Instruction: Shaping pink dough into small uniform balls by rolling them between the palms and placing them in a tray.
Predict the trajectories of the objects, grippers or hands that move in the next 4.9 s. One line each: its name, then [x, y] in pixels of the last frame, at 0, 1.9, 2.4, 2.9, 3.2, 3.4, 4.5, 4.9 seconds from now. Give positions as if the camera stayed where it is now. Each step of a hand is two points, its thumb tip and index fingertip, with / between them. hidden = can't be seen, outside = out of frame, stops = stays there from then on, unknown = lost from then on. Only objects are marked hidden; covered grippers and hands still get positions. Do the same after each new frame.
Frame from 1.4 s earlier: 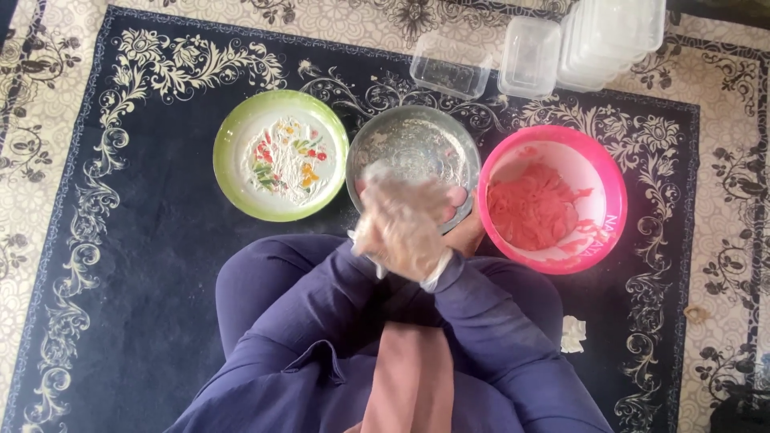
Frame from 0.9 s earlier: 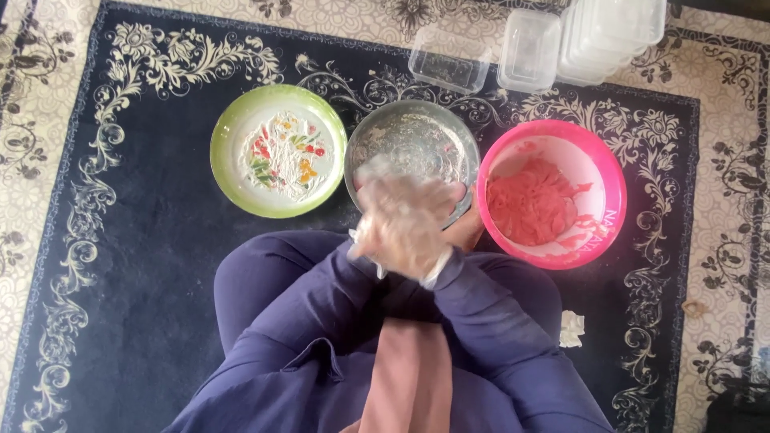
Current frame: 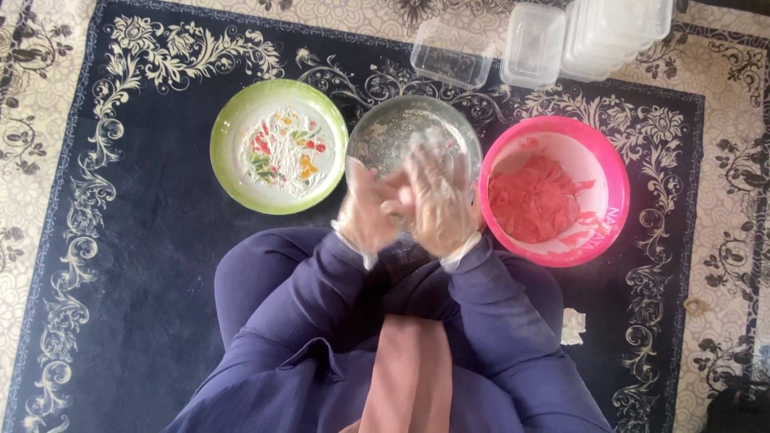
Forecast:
small pink dough ball: [407, 195] hidden [442, 191] [427, 202] [425, 203] [426, 202] stops
left hand: [362, 183]/[412, 163] [408, 265]/[381, 219] [337, 168]/[365, 158] [347, 165]/[357, 159] [350, 167]/[359, 161] [353, 167]/[362, 162] [365, 166]/[374, 163] [368, 167]/[376, 164]
right hand: [382, 214]/[407, 145] [349, 281]/[407, 230] [432, 199]/[433, 192] [424, 198]/[428, 199] [426, 202]/[428, 202] [428, 201]/[429, 195] [537, 185]/[544, 184] [534, 189]/[548, 176]

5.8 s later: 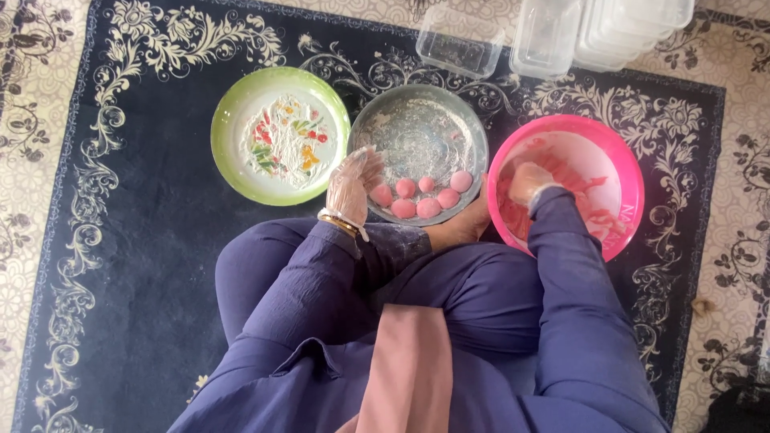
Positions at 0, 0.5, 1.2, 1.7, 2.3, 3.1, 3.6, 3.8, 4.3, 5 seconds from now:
piece of pink dough: hidden hidden hidden [569, 184] [400, 180] hidden hidden hidden hidden [375, 203]
left hand: [364, 151]/[371, 148] [365, 152]/[373, 149] [371, 156]/[376, 153] [370, 159]/[378, 156] [385, 162]/[409, 154] [354, 168]/[396, 159] [425, 169]/[381, 156] [403, 167]/[393, 164] [298, 186]/[341, 138] [308, 165]/[386, 148]
right hand: [516, 186]/[520, 180] [501, 198]/[500, 199] [505, 208]/[508, 212] [555, 190]/[549, 186] [418, 222]/[398, 177] [350, 224]/[353, 179] [338, 245]/[343, 187] [329, 250]/[336, 184] [329, 261]/[337, 189] [350, 247]/[363, 165]

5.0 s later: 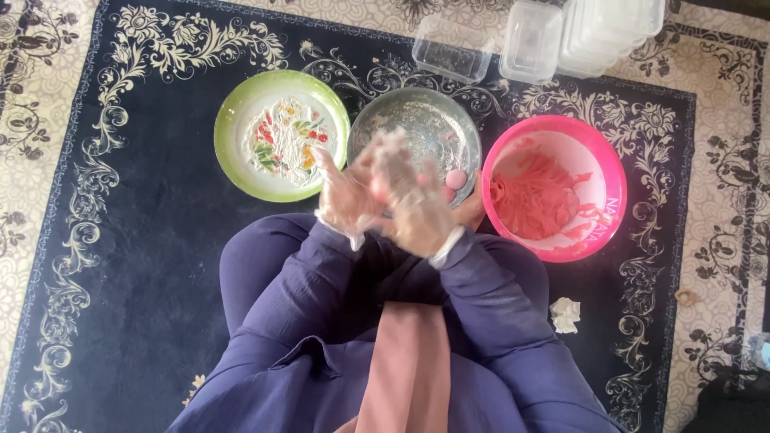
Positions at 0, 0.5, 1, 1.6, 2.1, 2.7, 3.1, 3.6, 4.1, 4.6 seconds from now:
piece of pink dough: [379, 188] [387, 178] [396, 186] [411, 176] [393, 188] [381, 172] [391, 159] [382, 182] [392, 183] [403, 169]
left hand: [315, 151]/[388, 137] [385, 154]/[406, 157] [412, 195]/[410, 177] [397, 172]/[391, 165] [413, 191]/[406, 188] [383, 158]/[382, 169] [384, 164]/[391, 143] [389, 171]/[383, 171] [386, 170]/[385, 183] [380, 151]/[386, 171]
right hand: [355, 228]/[368, 150] [373, 208]/[385, 157] [402, 186]/[397, 177] [424, 176]/[427, 168] [407, 194]/[411, 185] [529, 143]/[531, 141] [556, 169]/[554, 165] [553, 170]/[556, 169] [397, 170]/[396, 166] [425, 163]/[427, 155]

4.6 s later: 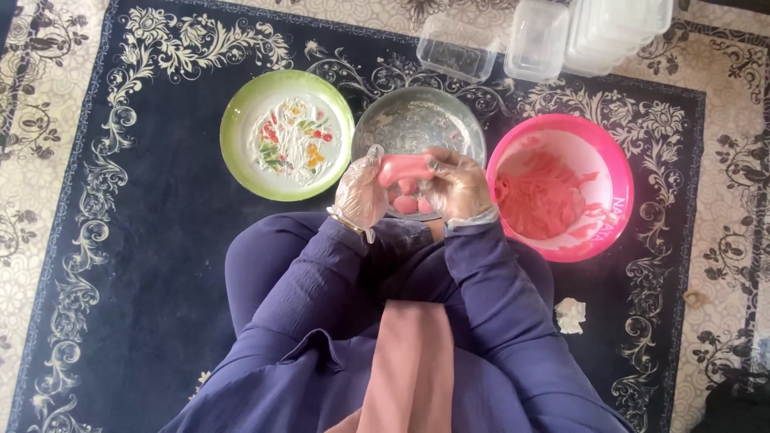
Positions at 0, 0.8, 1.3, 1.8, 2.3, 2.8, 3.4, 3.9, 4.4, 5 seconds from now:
piece of pink dough: [405, 167] [395, 166] [405, 172] [428, 161] [387, 165] [409, 176] [402, 178] [433, 166] [411, 178] [411, 167]
left hand: [383, 148]/[388, 168] [402, 166]/[399, 168] [402, 176]/[402, 163] [393, 154]/[397, 144] [388, 162]/[388, 157] [403, 176]/[409, 166] [398, 174]/[395, 181] [400, 181]/[396, 155] [413, 181]/[408, 164] [399, 172]/[403, 161]
right hand: [428, 161]/[430, 154] [419, 174]/[411, 143] [404, 173]/[400, 165] [436, 163]/[433, 157] [415, 174]/[415, 152] [397, 174]/[394, 167] [386, 186]/[387, 168] [441, 157]/[425, 165] [408, 175]/[410, 172] [408, 172]/[400, 160]

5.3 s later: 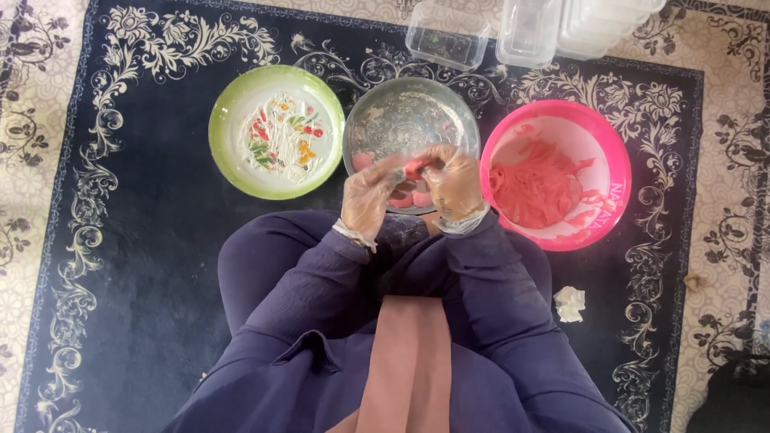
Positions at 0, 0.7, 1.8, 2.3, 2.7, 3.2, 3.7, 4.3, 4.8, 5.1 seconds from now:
piece of pink dough: [415, 166] [386, 181] [389, 169] [405, 165] [378, 156] hidden hidden hidden hidden [403, 176]
left hand: [403, 176]/[402, 155] [387, 162]/[384, 166] [391, 169]/[388, 162] [397, 169]/[399, 166] [383, 160]/[383, 139] [349, 201]/[337, 151] [344, 201]/[366, 152] [330, 143]/[402, 127] [432, 156]/[366, 148] [303, 130]/[351, 112]
right hand: [415, 166]/[411, 161] [391, 183]/[390, 162] [396, 177]/[387, 152] [404, 162]/[405, 157] [390, 182]/[379, 161] [339, 210]/[341, 160] [332, 239]/[342, 176] [337, 251]/[339, 177] [338, 238]/[346, 171] [384, 181]/[375, 178]

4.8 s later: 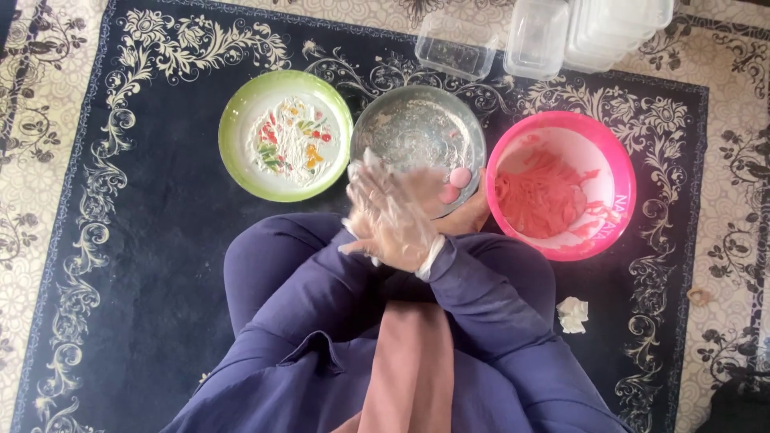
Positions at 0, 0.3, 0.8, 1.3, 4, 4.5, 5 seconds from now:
piece of pink dough: hidden [411, 182] [451, 149] [430, 157] hidden hidden hidden
left hand: [441, 163]/[376, 154] [313, 135]/[361, 118] [303, 132]/[292, 119] [306, 127]/[266, 121] [387, 164]/[404, 134] [373, 136]/[411, 136] [343, 156]/[392, 144]
right hand: [345, 242]/[355, 176] [393, 187]/[383, 184] [441, 153]/[442, 123] [420, 155]/[417, 134] [361, 209]/[357, 166] [356, 218]/[356, 173] [363, 233]/[356, 188]

